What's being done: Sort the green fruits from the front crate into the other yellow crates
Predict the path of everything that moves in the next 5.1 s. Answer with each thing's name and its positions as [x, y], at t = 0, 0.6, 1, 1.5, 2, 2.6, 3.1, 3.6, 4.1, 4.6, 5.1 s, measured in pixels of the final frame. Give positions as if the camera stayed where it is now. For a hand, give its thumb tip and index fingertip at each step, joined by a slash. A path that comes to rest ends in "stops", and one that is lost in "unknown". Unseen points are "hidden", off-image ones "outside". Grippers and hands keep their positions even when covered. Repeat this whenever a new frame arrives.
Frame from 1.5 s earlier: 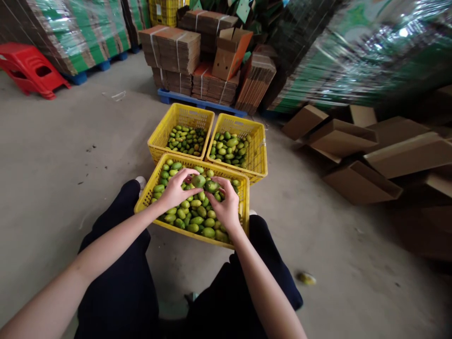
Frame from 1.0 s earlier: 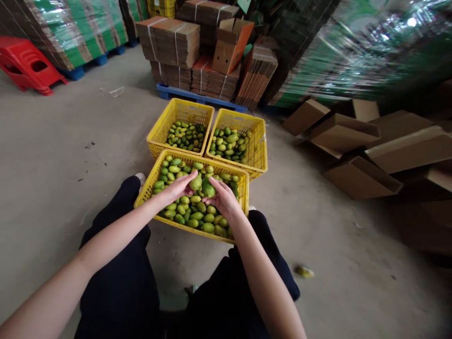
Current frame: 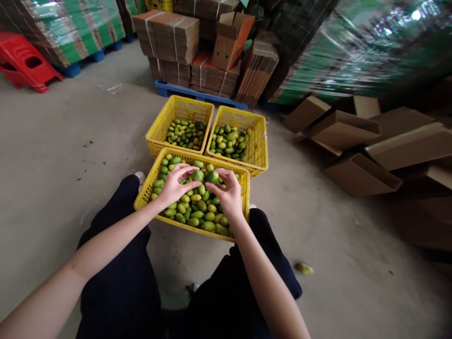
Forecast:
small light green mango: [198, 176] [185, 175] [188, 178] [180, 180] [191, 182] [198, 174] [196, 175] [188, 176] [189, 183] stops
dark green mango: [212, 178] [216, 184] [205, 189] [213, 193] [213, 191] [213, 180] [215, 180] [214, 186] [214, 193] stops
left hand: [201, 183]/[199, 169] [186, 162]/[189, 169] [188, 163]/[192, 170] [186, 168]/[186, 174] [189, 176]/[197, 179] [203, 182]/[203, 169] [196, 173]/[198, 171] [192, 164]/[194, 173] [198, 171]/[196, 175] [188, 166]/[193, 174] [186, 168]/[194, 168]
right hand: [206, 183]/[216, 175] [205, 177]/[211, 180] [203, 180]/[204, 181] [210, 177]/[209, 181] [213, 180]/[210, 183] [206, 183]/[208, 175] [210, 178]/[216, 175] [216, 174]/[214, 179] [212, 176]/[212, 181] [211, 176]/[211, 182] [214, 177]/[208, 179]

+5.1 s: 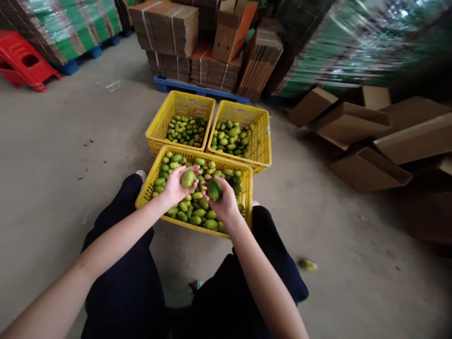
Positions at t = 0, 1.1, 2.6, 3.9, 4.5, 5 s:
small light green mango: [188, 179] [195, 173] [191, 175] [190, 179] [193, 172] [198, 174]
dark green mango: [214, 190] [214, 180] [213, 183] [212, 189] [217, 178] [214, 175]
left hand: [187, 167]/[195, 167] [202, 183]/[198, 169] [190, 167]/[197, 168] [191, 171]/[196, 180] [201, 179]/[193, 165] [204, 182]/[199, 168]
right hand: [215, 176]/[209, 178] [208, 184]/[214, 174] [219, 171]/[212, 177] [214, 182]/[211, 184] [207, 181]/[219, 175] [206, 183]/[214, 170]

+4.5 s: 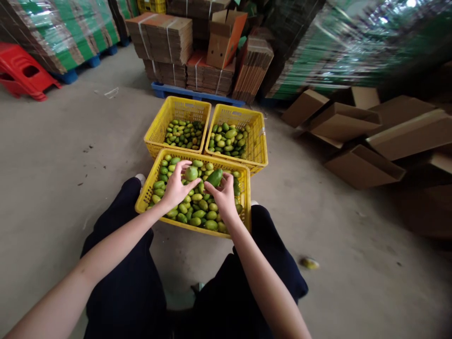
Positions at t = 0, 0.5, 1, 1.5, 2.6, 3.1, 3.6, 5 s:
dark green mango: [215, 178] [211, 175] [218, 182] [213, 184] [225, 215] [218, 242] [248, 114] hidden
left hand: [199, 180]/[191, 166] [202, 183]/[197, 169] [188, 165]/[194, 166] [185, 168]/[191, 165] unknown
right hand: [205, 182]/[216, 176] [204, 183]/[212, 171] [224, 170]/[218, 167] [221, 171]/[216, 170] [220, 203]/[220, 203] [207, 235]/[207, 235] [306, 131]/[306, 130] [211, 213]/[203, 209]

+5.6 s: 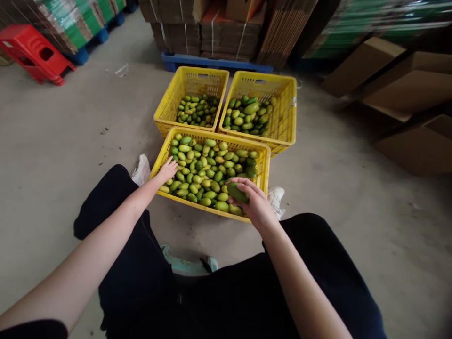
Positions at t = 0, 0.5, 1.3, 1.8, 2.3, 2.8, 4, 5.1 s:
large oblong green mango: [237, 193] [249, 164] [230, 151] [228, 155] [222, 162] [214, 161] [218, 159] [232, 154]
plump light green mango: hidden [204, 164] [197, 140] [202, 144] [200, 146] [201, 157] [202, 155] [214, 149]
left hand: [174, 176]/[179, 174] [206, 153]/[212, 165] [191, 132]/[206, 137] [197, 132]/[213, 145] [197, 130]/[212, 152] [205, 139]/[208, 160] [203, 136]/[208, 163] [216, 160]/[216, 145]
right hand: [236, 183]/[232, 181] [252, 172]/[247, 154] [251, 135]/[214, 144] [250, 137]/[215, 153] [234, 145]/[214, 159] [200, 166]/[209, 159] [202, 165]/[214, 155] [219, 160]/[229, 148]

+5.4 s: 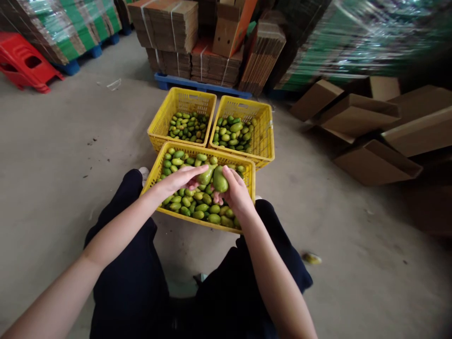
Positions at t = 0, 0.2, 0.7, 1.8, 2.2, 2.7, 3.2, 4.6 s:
large oblong green mango: [220, 180] [222, 180] [227, 172] [229, 179] [225, 180] [225, 181] [226, 177] [222, 172]
plump light green mango: [206, 175] [206, 177] [206, 171] [191, 167] [199, 174] [194, 170] [200, 172] [202, 166]
left hand: [211, 165]/[205, 180] [212, 168]/[208, 183] [214, 182]/[208, 165] [198, 150]/[199, 161] [201, 154]/[208, 165] [199, 153]/[204, 162] [201, 157]/[204, 155] [199, 160]/[200, 156]
right hand: [221, 165]/[218, 174] [224, 162]/[218, 176] [217, 176]/[226, 166] [239, 158]/[226, 171] [234, 161]/[221, 171] [226, 164]/[217, 166] [231, 162]/[230, 159] [227, 169]/[223, 162]

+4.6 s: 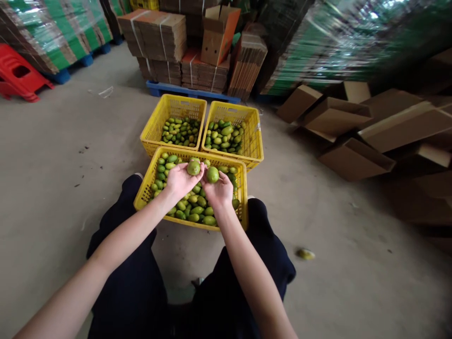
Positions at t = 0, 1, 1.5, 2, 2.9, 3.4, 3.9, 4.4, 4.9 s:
large oblong green mango: [213, 174] [215, 169] [222, 173] [189, 199] hidden hidden hidden hidden hidden
plump light green mango: [194, 169] [197, 164] [191, 167] [176, 169] [183, 181] hidden hidden hidden hidden
left hand: [190, 164]/[191, 159] [207, 175]/[204, 150] [189, 160]/[204, 155] [175, 162]/[182, 157] [182, 178]/[184, 176] [223, 131]/[227, 130] unknown
right hand: [217, 171]/[213, 164] [207, 175]/[217, 161] [226, 163]/[221, 161] [189, 182]/[183, 180] [213, 208]/[210, 211] [222, 204]/[216, 204] [224, 210]/[219, 212] [211, 209]/[210, 199] [211, 201]/[211, 194]

